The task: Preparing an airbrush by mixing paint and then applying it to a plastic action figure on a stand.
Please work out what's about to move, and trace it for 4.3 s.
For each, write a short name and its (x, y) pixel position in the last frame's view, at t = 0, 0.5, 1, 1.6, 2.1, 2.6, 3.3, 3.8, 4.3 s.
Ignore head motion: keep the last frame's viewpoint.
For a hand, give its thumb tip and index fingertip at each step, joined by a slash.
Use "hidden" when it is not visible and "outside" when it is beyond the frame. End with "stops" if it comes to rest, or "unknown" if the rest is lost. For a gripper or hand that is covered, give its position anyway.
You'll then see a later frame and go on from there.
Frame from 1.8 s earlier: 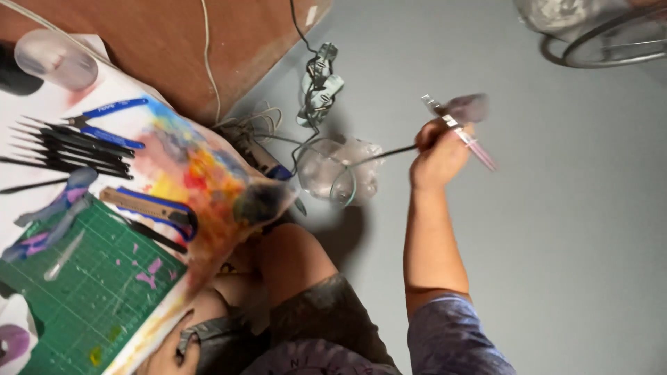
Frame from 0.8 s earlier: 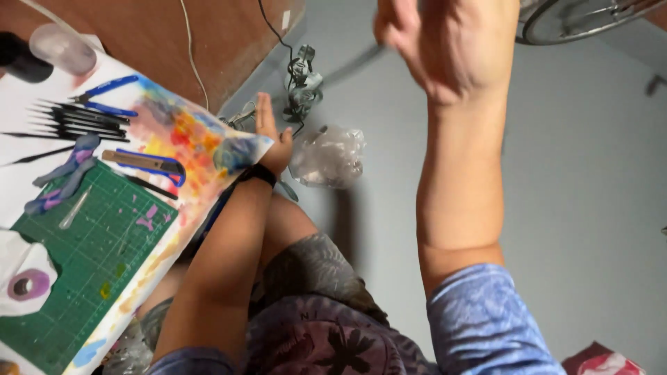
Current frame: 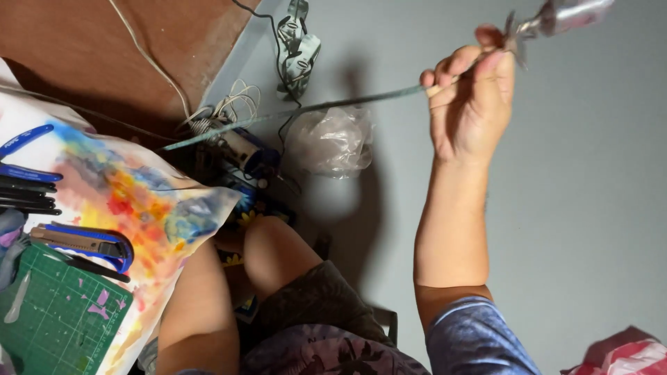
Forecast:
metal airbrush with paint cup: (521, 33) (605, 59) (512, 147) (440, 215) (386, 211) (391, 245) (429, 273) (515, 303) (466, 241)
airbrush hose: (302, 109) (387, 151) (450, 239) (382, 259) (332, 220) (348, 243) (353, 243) (395, 227) (400, 184)
left hand: (206, 148)/(204, 135) (238, 221)/(234, 212) (348, 293)/(350, 293) (364, 273)/(361, 268) (243, 154)/(241, 149) (209, 141)/(208, 143) (199, 131)/(203, 135) (216, 138)/(216, 138) (219, 138)/(209, 131)
right hand: (491, 53)/(475, 36) (593, 83)/(577, 75) outside (417, 194)/(398, 214) (371, 203)/(366, 209) (382, 246)/(387, 250) (429, 275)/(430, 278) (515, 307)/(512, 309) (461, 239)/(458, 248)

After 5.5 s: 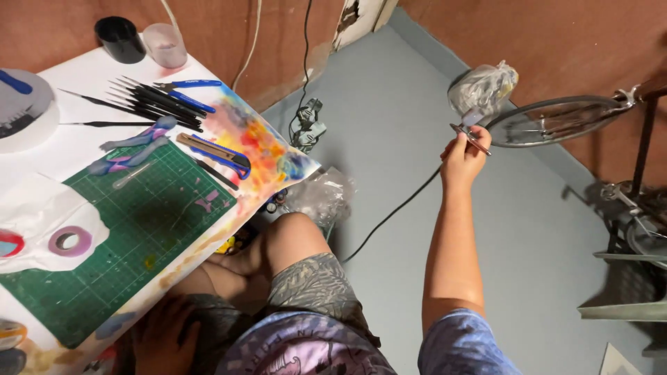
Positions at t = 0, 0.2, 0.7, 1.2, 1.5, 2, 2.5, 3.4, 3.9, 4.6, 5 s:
metal airbrush with paint cup: (470, 135) (463, 141) (386, 138) (332, 143) (382, 182) (395, 184) (393, 181) (384, 178) (370, 185) (366, 190) (377, 193)
airbrush hose: (391, 216) (389, 228) (341, 221) (307, 202) (347, 221) (355, 227) (352, 225) (347, 228) (342, 229) (335, 231) (343, 237)
bunch of black paintbrushes: (162, 103) (162, 103) (162, 103) (162, 103) (137, 100) (118, 100) (94, 90) (97, 109) stops
blue-handled nippers: (182, 92) (182, 92) (182, 92) (182, 92) (213, 96) (193, 93) (159, 93) (142, 93) (132, 94) stops
blue utility knife: (215, 153) (215, 153) (215, 153) (215, 153) (215, 153) (215, 153) (215, 153) (167, 122) outside outside outside
black tweezers: (216, 174) (216, 174) (216, 174) (216, 174) (216, 174) (216, 174) (216, 174) (216, 174) (216, 174) (235, 195) (235, 186)
left hand: (196, 322)/(193, 304) (196, 323)/(194, 305) (212, 325)/(209, 306) (207, 132)/(213, 121) (199, 121)/(212, 115) (174, 115)/(189, 112) (138, 114)/(158, 111) (143, 109)/(159, 105) (14, 91)/outside (220, 178)/(221, 183) (217, 176)/(220, 184)
right hand: (465, 139)/(472, 130) (457, 144)/(460, 135) (379, 141)/(387, 129) (325, 150)/(318, 145) (375, 183)/(367, 177) (388, 189)/(382, 181) (384, 183)/(379, 175) (376, 181)/(373, 171) (364, 187)/(359, 179) (358, 191)/(352, 183) (368, 196)/(366, 184)

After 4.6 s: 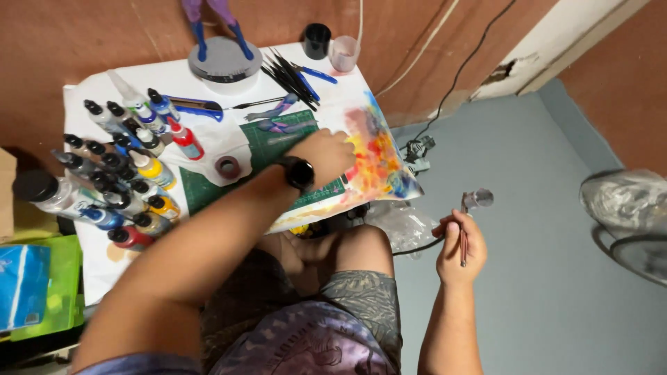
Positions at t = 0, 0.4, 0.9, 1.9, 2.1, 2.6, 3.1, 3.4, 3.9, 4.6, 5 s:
metal airbrush with paint cup: (465, 225) (474, 234) (451, 220) (417, 204) (403, 202) (393, 205) (378, 179) (426, 187) (431, 182) (428, 124) (435, 124)
airbrush hose: (417, 249) (421, 259) (409, 246) (391, 234) (384, 235) (385, 231) (385, 227) (385, 225) (393, 222) (386, 204) (393, 204)
black tweezers: (345, 179) (354, 170) hidden hidden hidden (215, 184) stops
white paper tissue: (217, 152) (217, 152) (217, 152) (239, 130) (235, 123) (223, 88) (354, 196) (369, 202) (374, 189) (369, 134) (371, 131)
purple tape roll: (227, 167) (227, 167) (227, 167) (238, 147) (237, 144) (244, 140) stops
red paint bottle: (185, 141) (185, 141) (185, 141) (185, 141) (185, 141) (185, 141) (185, 141) (197, 144) (213, 149) (186, 140) (186, 140)
left hand: (341, 160)/(339, 164) (343, 157)/(341, 164) (206, 181)/(209, 193) (218, 139)/(217, 129) (214, 128)/(212, 122) (197, 90)/(191, 67) (343, 194)/(340, 189) (234, 134)/(232, 141) (196, 127)/(193, 131) (274, 145)/(274, 129) (334, 109)/(337, 104)
right hand: (456, 223)/(453, 213) (464, 233)/(466, 221) (441, 219)/(439, 209) (402, 202)/(401, 195) (389, 200)/(387, 193) (378, 201)/(378, 192) (355, 196)/(373, 175) (397, 187)/(414, 180) (408, 178)/(423, 168) (401, 133)/(416, 114) (408, 130)/(424, 118)

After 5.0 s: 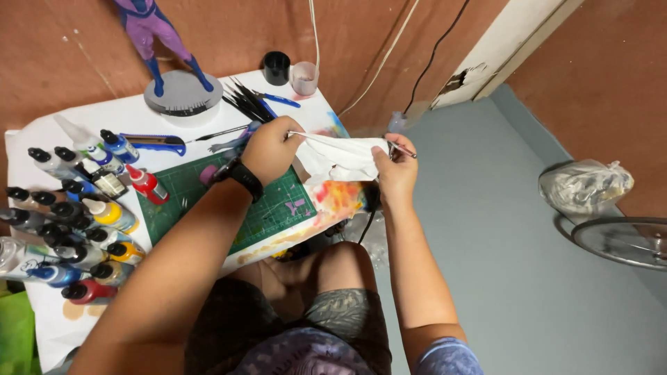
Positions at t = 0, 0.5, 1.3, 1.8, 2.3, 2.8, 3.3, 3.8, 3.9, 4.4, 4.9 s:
metal airbrush with paint cup: (399, 145) (383, 146) (364, 141) (375, 143) (379, 151) (367, 180) (368, 186) (371, 173) (372, 174) (374, 163) (367, 147)
airbrush hose: (368, 225) (370, 224) (357, 228) (351, 231) (349, 232) (358, 231) (368, 230) (369, 237) (370, 238) (371, 234) (367, 227)
white paper tissue: (339, 157) (318, 148) (334, 153) (337, 162) (330, 147) (331, 166) (329, 160) (325, 155) (325, 157) (329, 152) (329, 140)
left hand: (301, 139)/(303, 134) (278, 126)/(276, 112) (325, 139)/(321, 142) (324, 132)/(317, 127) (327, 167)/(319, 164) (322, 139)/(337, 121) (312, 157)/(311, 160) (344, 183)/(341, 154) (347, 180)/(336, 145) (306, 99)/(307, 89) (306, 83)/(307, 83)
right hand: (374, 153)/(388, 140) (367, 155)/(378, 138) (346, 157)/(360, 132) (356, 149)/(366, 135) (362, 154)/(370, 143) (361, 179)/(355, 174) (355, 182)/(358, 176) (353, 179)/(363, 165) (354, 180)/(366, 165) (354, 172)/(368, 155) (350, 162)/(362, 141)

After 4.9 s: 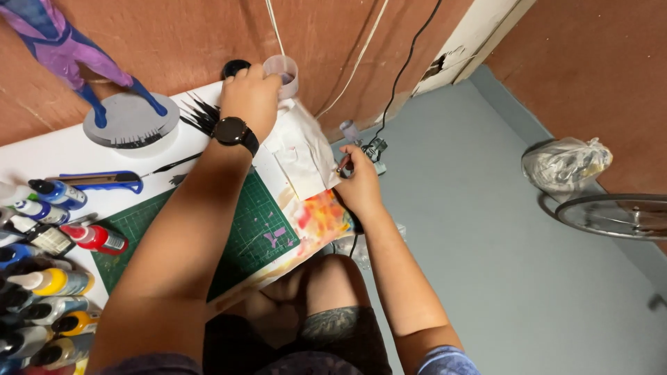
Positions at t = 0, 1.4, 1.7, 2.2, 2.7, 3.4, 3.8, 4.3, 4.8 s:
metal airbrush with paint cup: (347, 157) (326, 130) (307, 138) (320, 140) (321, 156) (320, 153) (314, 159) stops
airbrush hose: (353, 245) (337, 252) (341, 252) (337, 252) (341, 248) (343, 249) (340, 248) hidden hidden
bunch of black paintbrushes: (202, 116) (202, 116) (202, 116) (202, 116) (202, 116) (195, 117) (222, 131) (200, 120) (203, 122)
blue-handled nippers: (235, 121) (235, 121) (235, 121) (235, 121) (235, 121) (257, 123) (253, 115) (264, 116) (276, 121)
white paper tissue: (304, 152) (297, 146) (285, 151) (291, 166) (292, 165) (290, 165) (287, 163) (285, 164) (286, 168)
translucent plastic cup: (280, 77) (289, 156) (256, 136) (285, 131) (286, 125) stops
left hand: (272, 90)/(274, 91) (278, 160)/(278, 166) (251, 145)/(249, 149) (278, 139)/(278, 141) (279, 158)/(273, 150) (245, 118)/(250, 120) (235, 109)/(240, 110) (239, 103)/(239, 102) (264, 108)/(251, 105)
right hand: (330, 175)/(341, 151) (313, 142)/(318, 127) (288, 164)/(304, 134) (297, 163)/(316, 132) (304, 180)/(321, 149) (308, 170)/(318, 146) (294, 182)/(312, 151) stops

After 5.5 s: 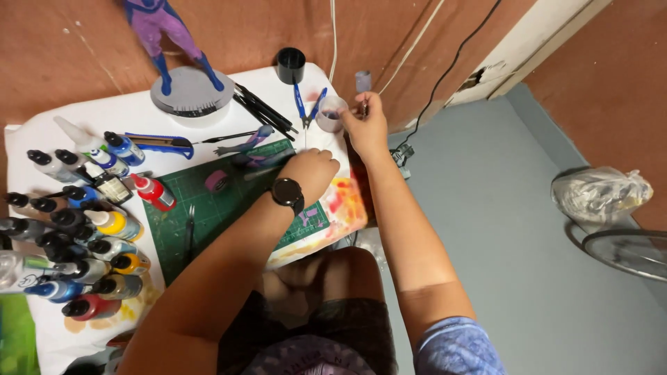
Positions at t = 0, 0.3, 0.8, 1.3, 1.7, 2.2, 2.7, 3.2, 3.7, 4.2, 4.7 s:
metal airbrush with paint cup: (364, 102) (360, 96) (412, 132) (449, 257) (458, 266) (443, 260) (448, 266) (451, 269) (447, 267) (448, 269) (450, 259)
airbrush hose: hidden hidden (350, 240) (408, 291) (413, 297) (406, 292) (408, 297) (410, 299) (408, 297) (408, 299) (408, 290)
bunch of black paintbrushes: (264, 110) (264, 110) (264, 110) (264, 110) (264, 110) (264, 110) (274, 98) (281, 116) (278, 121) (276, 124) (264, 114)
single black paintbrush: (222, 138) (222, 138) (222, 138) (222, 138) (222, 138) (256, 134) (295, 109) hidden hidden hidden hidden
left hand: (324, 172)/(325, 173) (332, 172)/(336, 171) (339, 218)/(334, 205) (268, 123)/(266, 120) (272, 124)/(275, 121) (225, 135)/(233, 137) (274, 123)/(284, 122) (263, 116)/(279, 104) (257, 115)/(271, 113) (255, 115)/(263, 113) (330, 183)/(332, 179)
right hand: (343, 112)/(358, 100) (340, 110)/(353, 95) (406, 130)/(400, 128) (445, 257)/(442, 247) (453, 266)/(450, 256) (440, 259)/(435, 250) (445, 264)/(441, 255) (447, 268)/(443, 259) (444, 266)/(439, 257) (445, 267)/(440, 258) (446, 259)/(443, 249)

